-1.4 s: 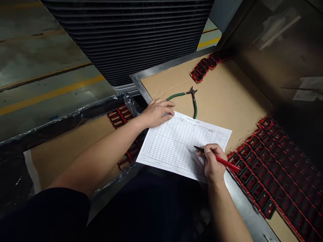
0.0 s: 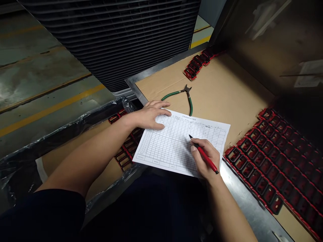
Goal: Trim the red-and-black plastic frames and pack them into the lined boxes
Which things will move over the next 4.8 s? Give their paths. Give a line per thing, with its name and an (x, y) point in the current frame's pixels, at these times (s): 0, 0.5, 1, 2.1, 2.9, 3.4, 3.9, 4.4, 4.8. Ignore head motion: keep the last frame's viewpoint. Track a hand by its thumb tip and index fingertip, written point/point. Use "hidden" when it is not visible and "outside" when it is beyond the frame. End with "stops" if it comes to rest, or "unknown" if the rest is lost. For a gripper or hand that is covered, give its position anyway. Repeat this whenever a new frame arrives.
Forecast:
red pen: (204, 155) (213, 150) (215, 149) (207, 155) (211, 156) (213, 150) (209, 157) (206, 160) (205, 143)
left hand: (162, 127)/(170, 117) (170, 125)/(174, 115) (177, 130)/(171, 108) (174, 130)/(175, 116) (177, 131)/(175, 116) stops
right hand: (193, 147)/(190, 141) (203, 142)/(199, 134) (205, 139)/(201, 137) (197, 146)/(196, 140) (198, 145)/(199, 145) (201, 140)/(197, 144) (197, 146)/(193, 148) (194, 148)/(193, 142) (197, 135)/(192, 134)

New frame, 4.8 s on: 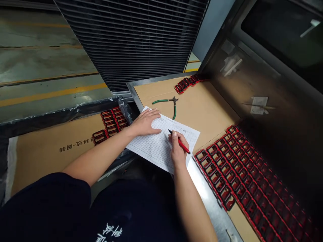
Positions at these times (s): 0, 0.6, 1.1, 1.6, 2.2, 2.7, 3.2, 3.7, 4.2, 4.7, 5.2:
red pen: (180, 142) (190, 137) (186, 137) (187, 137) (193, 138) (194, 138) (194, 138) (194, 138) stops
left hand: (160, 131)/(162, 118) (161, 131)/(162, 119) (160, 132)/(161, 119) (154, 129)/(160, 119) (152, 122)/(160, 119) unknown
right hand: (173, 133)/(171, 134) (180, 130)/(180, 134) (176, 130)/(177, 134) (178, 129)/(179, 132) (189, 127)/(186, 131) (190, 128)/(188, 131) (190, 127)/(188, 131) (189, 128)/(188, 131) (187, 128)/(187, 131) (187, 129)/(187, 131) (186, 127)/(182, 128)

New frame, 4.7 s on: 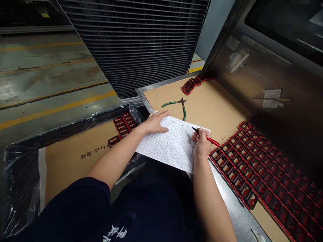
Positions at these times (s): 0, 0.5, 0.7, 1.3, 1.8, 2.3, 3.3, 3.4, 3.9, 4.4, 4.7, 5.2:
red pen: (206, 137) (205, 136) (188, 138) (176, 136) (175, 135) (175, 135) (182, 134) (183, 135) (184, 133) (207, 140) (185, 147) (180, 137)
white printed paper form: (173, 142) (173, 142) (171, 141) (171, 140) (175, 141) (175, 141) (180, 146) (178, 146) (176, 146) (177, 141) (178, 140) (179, 139)
left hand: (168, 130)/(170, 113) (167, 129)/(170, 113) (167, 129)/(170, 115) (188, 95)/(188, 84) (188, 92)/(186, 88) (189, 91)/(187, 87) (163, 142)/(178, 135) (163, 140)/(174, 129) (170, 148)/(172, 139) (178, 131)/(171, 120) (176, 131)/(173, 119) (175, 131)/(173, 119)
right hand: (200, 128)/(199, 130) (199, 126)/(194, 128) (183, 130)/(183, 124) (170, 135)/(181, 124) (169, 135)/(180, 123) (170, 134)/(180, 123) (178, 136)/(186, 123) (177, 136)/(186, 124) (173, 134)/(186, 123) (202, 128)/(197, 128) (177, 135)/(175, 135) (176, 132)/(181, 122)

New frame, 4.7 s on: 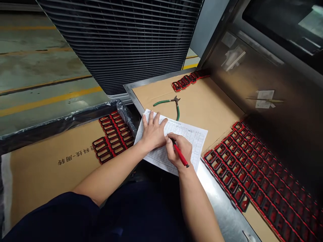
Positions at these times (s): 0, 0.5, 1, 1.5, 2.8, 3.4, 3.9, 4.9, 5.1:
red pen: (178, 151) (173, 140) (198, 140) (199, 139) (187, 138) (189, 138) (187, 138) (191, 138) (194, 138)
right hand: (170, 139)/(168, 138) (169, 135)/(174, 124) (189, 129)/(188, 131) (190, 130)/(190, 133) (177, 132)/(178, 135) (179, 132)/(179, 134) (177, 132)/(178, 134) (181, 131)/(181, 133) (185, 129)/(185, 133)

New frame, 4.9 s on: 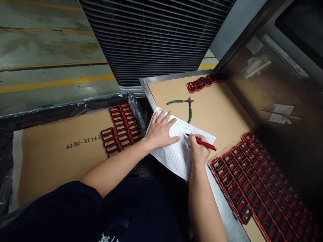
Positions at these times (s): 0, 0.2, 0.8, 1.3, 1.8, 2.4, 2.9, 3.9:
red pen: (201, 142) (205, 142) (195, 140) (195, 132) (203, 150) (198, 156) stops
white printed paper form: (180, 143) (180, 144) (180, 145) (179, 142) (177, 144) (177, 144) (172, 140) (174, 141)
left hand: (179, 138)/(176, 120) (172, 132)/(170, 114) (173, 135)/(169, 117) (169, 132)/(168, 115) (166, 131)/(167, 116) (167, 131)/(166, 115) stops
right hand: (192, 133)/(192, 136) (197, 132)/(195, 136) (190, 137)/(193, 127) (180, 134)/(196, 122) (192, 148)/(206, 139) (189, 154)/(199, 144) (187, 151)/(202, 141) (186, 151)/(201, 142)

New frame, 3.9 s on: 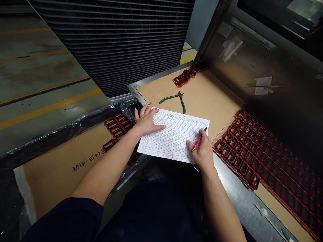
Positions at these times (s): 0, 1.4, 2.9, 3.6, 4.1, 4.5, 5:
red pen: (198, 141) (192, 117) (181, 115) (178, 119) stops
white printed paper form: (175, 136) (181, 133) (185, 133) (186, 130) stops
right hand: (188, 141)/(199, 129) (180, 110)/(181, 113) (171, 111)/(173, 115) (169, 116)/(171, 118) stops

